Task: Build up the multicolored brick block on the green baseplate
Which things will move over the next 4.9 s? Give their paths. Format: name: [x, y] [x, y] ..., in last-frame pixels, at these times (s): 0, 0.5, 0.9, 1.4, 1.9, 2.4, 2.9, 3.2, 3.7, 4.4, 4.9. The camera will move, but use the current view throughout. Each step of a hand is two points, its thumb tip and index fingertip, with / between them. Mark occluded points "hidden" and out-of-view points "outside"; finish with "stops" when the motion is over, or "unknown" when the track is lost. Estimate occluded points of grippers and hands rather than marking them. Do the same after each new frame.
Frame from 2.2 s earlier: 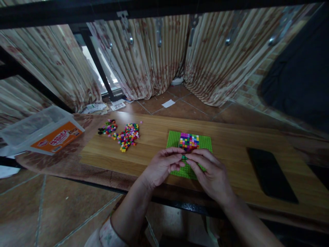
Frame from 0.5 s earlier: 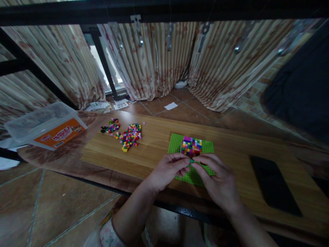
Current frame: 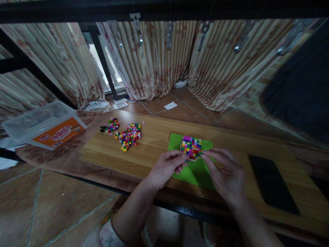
small green brick: [200, 154] [197, 154] [197, 153] [198, 154] [190, 157] [190, 157] hidden hidden hidden hidden hidden
left hand: [190, 155]/[189, 161] [187, 152]/[182, 160] [186, 151]/[182, 159] [186, 154]/[185, 154] [189, 162]/[191, 155] [191, 161]/[193, 153] [188, 157]/[189, 153] [190, 162]/[193, 156] [193, 168]/[196, 156] [193, 167]/[194, 155] [194, 168]/[194, 154]
right hand: [202, 158]/[200, 155] [200, 156]/[197, 155] [200, 156]/[197, 156] [201, 157]/[197, 155] [196, 162]/[191, 156] [193, 162]/[191, 158] [199, 156]/[197, 153] [196, 156]/[194, 153] [197, 155]/[192, 153] [197, 151]/[203, 142] [197, 150]/[199, 143]

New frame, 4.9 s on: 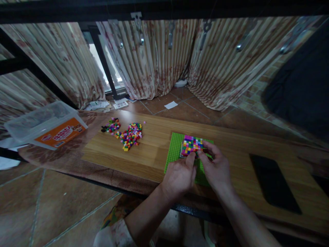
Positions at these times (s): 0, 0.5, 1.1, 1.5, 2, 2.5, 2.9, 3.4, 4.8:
small golden-yellow brick: hidden hidden hidden hidden hidden [182, 149] [192, 155] [194, 155] [194, 151]
left hand: [195, 167]/[195, 153] [186, 160]/[187, 151] [129, 152]/[124, 148] [127, 150]/[127, 148] [152, 146]/[152, 140] [181, 152]/[184, 145] [189, 158]/[196, 146] [192, 158]/[199, 147] [189, 154]/[192, 154]
right hand: [199, 149]/[200, 142] [206, 150]/[208, 143] [208, 149]/[208, 146] [208, 149]/[207, 147] [208, 148]/[206, 146] [209, 147]/[206, 146] [198, 156]/[193, 150] [196, 156]/[193, 151] [200, 151]/[200, 147]

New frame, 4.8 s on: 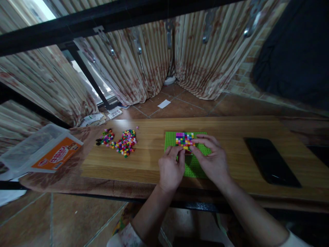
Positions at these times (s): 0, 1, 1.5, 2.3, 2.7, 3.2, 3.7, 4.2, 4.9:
left hand: [183, 151]/[185, 150] [183, 153]/[186, 153] [131, 144]/[133, 141] [120, 145]/[121, 145] [123, 139]/[125, 141] [122, 146]/[123, 146] [108, 147]/[108, 145] [120, 157]/[121, 155] [125, 156]/[125, 156]

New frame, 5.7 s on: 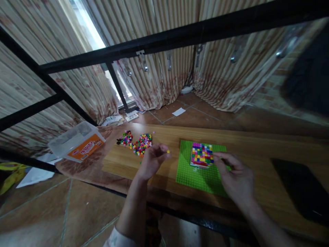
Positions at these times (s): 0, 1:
left hand: [172, 156]/[167, 152] [199, 160]/[203, 158]

